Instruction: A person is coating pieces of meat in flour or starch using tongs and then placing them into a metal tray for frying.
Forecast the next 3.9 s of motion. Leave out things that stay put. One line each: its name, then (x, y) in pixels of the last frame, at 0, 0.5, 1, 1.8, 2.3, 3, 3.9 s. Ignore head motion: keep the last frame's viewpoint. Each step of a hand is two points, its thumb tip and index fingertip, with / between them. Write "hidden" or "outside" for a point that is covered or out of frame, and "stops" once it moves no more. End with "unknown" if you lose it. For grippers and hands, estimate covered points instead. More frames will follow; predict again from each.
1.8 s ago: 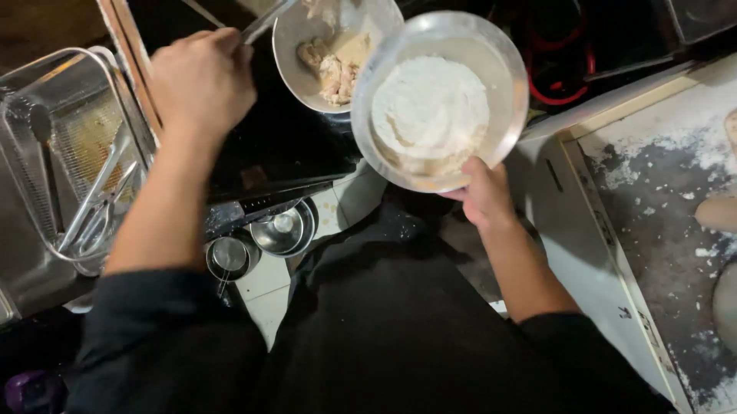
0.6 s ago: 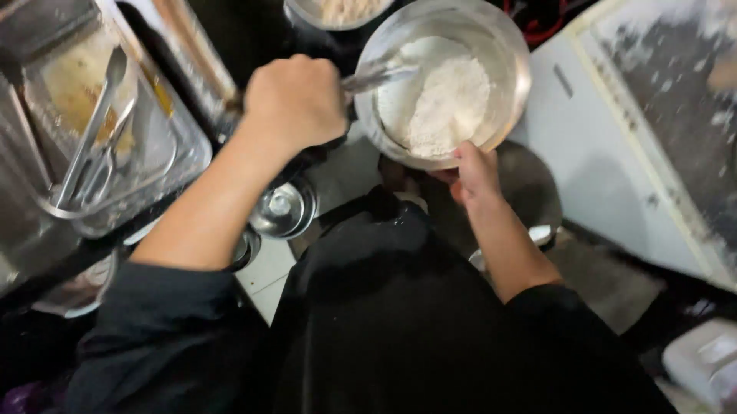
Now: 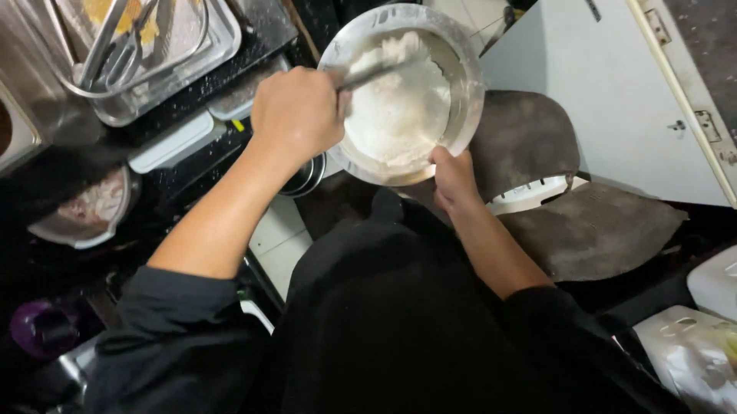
steel bowl of flour: (401, 94) (417, 89) (397, 100) (407, 100) (412, 102) (425, 101) (417, 108)
metal tongs: (368, 74) (365, 118) (363, 122) (371, 118) (366, 106) (405, 117) (388, 107)
piece of meat: (402, 51) (443, 69) (432, 77) (411, 94) (408, 101) (458, 106) hidden
left hand: (342, 91)/(335, 99) (342, 149)/(323, 147) (344, 131)/(340, 140) (346, 140)/(344, 142) (332, 129)/(325, 130) (370, 137)/(361, 130) (363, 129)/(343, 131)
right hand: (432, 158)/(438, 134) (430, 136)/(446, 123) (426, 150)/(440, 142) (433, 150)/(450, 143) (436, 151)/(449, 144) (452, 148)/(465, 141) (441, 160)/(456, 148)

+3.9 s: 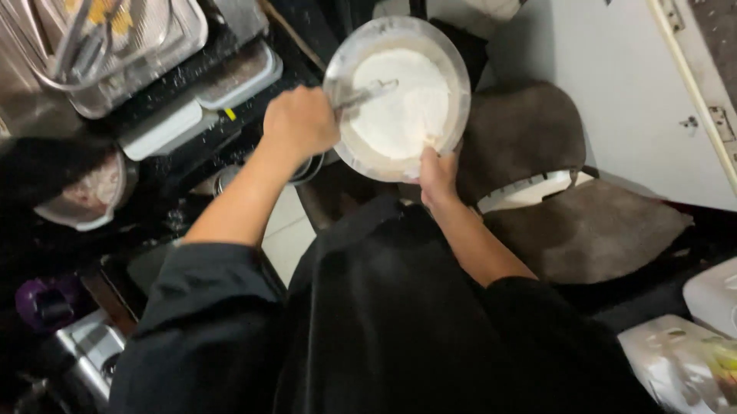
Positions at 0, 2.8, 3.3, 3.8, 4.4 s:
steel bowl of flour: (397, 99) (331, 110) (395, 102) (430, 16) outside
metal tongs: (362, 98) hidden hidden outside outside
right hand: (419, 153)/(439, 141) (357, 176)/(362, 151) (408, 166)/(414, 146) (448, 70)/(458, 63) (527, 20)/(525, 10)

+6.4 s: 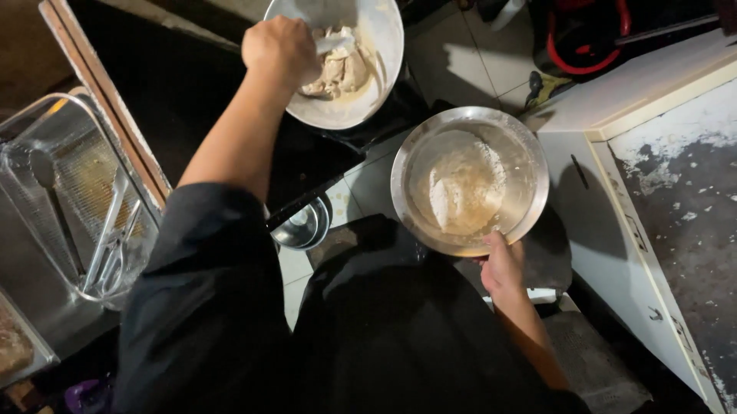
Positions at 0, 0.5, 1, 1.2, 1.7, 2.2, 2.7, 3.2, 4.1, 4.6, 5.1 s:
steel bowl of flour: (470, 181) (467, 181) (467, 184) (470, 189) (472, 185) (480, 184) (479, 152) (480, 160) (487, 177) (473, 136) (427, 88)
metal tongs: (330, 45) (316, 74) (330, 100) (329, 77) (329, 78) (338, 60) (321, 73) (309, 98) (333, 64) (316, 60) (217, 54)
piece of meat: hidden hidden hidden hidden hidden hidden hidden (344, 80) (362, 55) (341, 42) (275, 37)
left hand: (301, 59)/(298, 48) (299, 110)/(292, 119) (312, 117)/(308, 122) (303, 103)/(305, 107) (306, 97)/(300, 103) (305, 91)/(308, 95) (301, 101)/(295, 111) (283, 111)/(286, 115) (313, 82)/(311, 79) (290, 102)/(291, 104) (208, 93)/(199, 108)
right hand: (485, 237)/(490, 218) (481, 227)/(489, 222) (482, 232)/(491, 227) (486, 245)/(485, 226) (488, 242)/(492, 220) (493, 244)/(497, 221) (498, 223)/(504, 201) (497, 230)/(499, 205) (500, 242)/(508, 216) (496, 213)/(500, 184) (455, 170)/(459, 131)

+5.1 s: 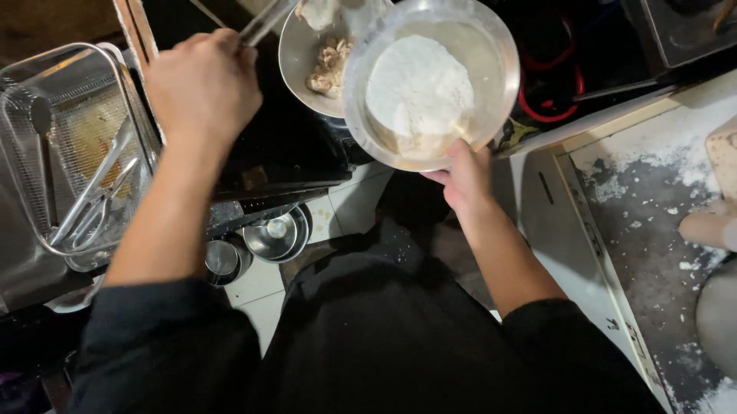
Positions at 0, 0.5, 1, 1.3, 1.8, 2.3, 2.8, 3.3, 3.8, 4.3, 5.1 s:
steel bowl of flour: (432, 83) (395, 112) (417, 225) (393, 255) (301, 302) (331, 260) (333, 273) (307, 296) (314, 286) (307, 283) (327, 281)
metal tongs: (265, 21) (319, 91) (327, 235) (301, 276) (262, 299) (275, 312) (282, 309) (284, 315) (266, 310) (258, 315) (283, 308)
piece of meat: (319, 12) (375, 131) (420, 231) (386, 267) (317, 310) hidden hidden hidden (302, 308) (292, 310) (311, 316)
left hand: (250, 51)/(237, 65) (278, 112)/(271, 122) (300, 248)/(282, 243) (274, 291)/(266, 283) (247, 314)/(234, 298) (245, 338)/(238, 330) (253, 325)/(253, 319) (260, 323)/(259, 325) (248, 327)/(238, 324) (235, 337)/(231, 329) (243, 322)/(252, 316)
right hand: (450, 153)/(455, 127) (429, 175)/(431, 152) (432, 283)/(445, 259) (389, 305)/(410, 295) (321, 351)/(344, 332) (350, 308)/(370, 292) (361, 311)/(376, 297) (345, 335)/(365, 307) (350, 328)/(373, 299) (342, 325)/(365, 300) (351, 324)/(358, 297)

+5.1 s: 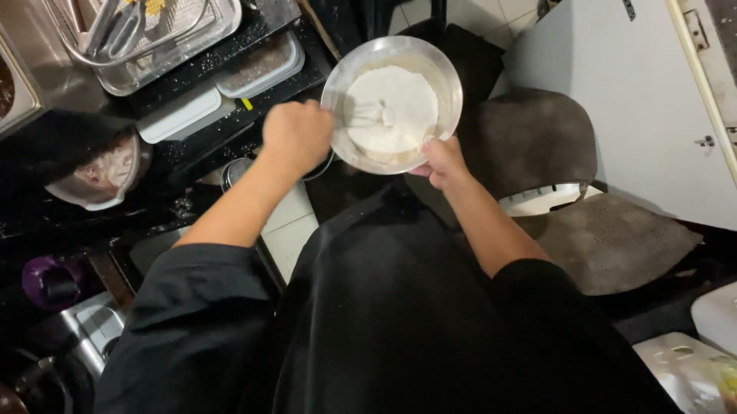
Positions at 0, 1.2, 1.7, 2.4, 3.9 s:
steel bowl of flour: (391, 105) (390, 100) (412, 91) (378, 113) (400, 97)
metal tongs: (355, 115) (352, 123) (361, 118) (360, 119) (370, 108)
piece of meat: (389, 114) hidden hidden hidden (408, 84)
left hand: (313, 130)/(319, 131) (320, 132)/(320, 126) (340, 141)/(333, 159) (346, 135)/(349, 146) (348, 129)/(339, 130)
right hand: (423, 148)/(424, 127) (429, 138)/(438, 132) (426, 139)/(449, 125) (417, 159)/(441, 124) (422, 149)/(450, 125)

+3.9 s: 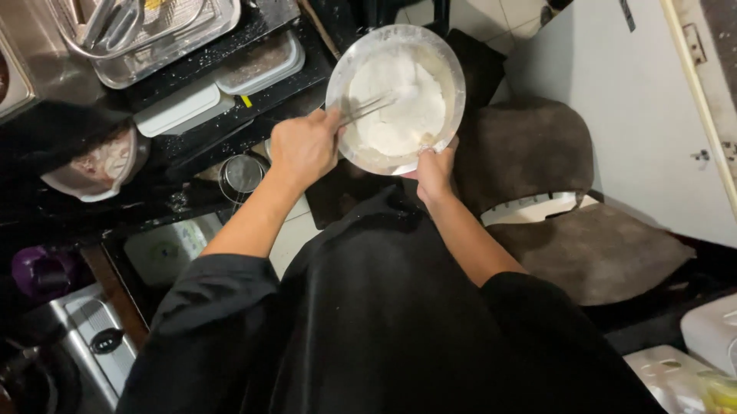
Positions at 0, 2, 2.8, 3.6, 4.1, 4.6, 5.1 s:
steel bowl of flour: (396, 100) (449, 46) outside outside outside outside outside
metal tongs: (364, 109) hidden outside outside outside outside outside
right hand: (417, 153)/(445, 130) (463, 97)/(480, 93) (552, 38)/(556, 13) outside/(546, 7) outside outside outside

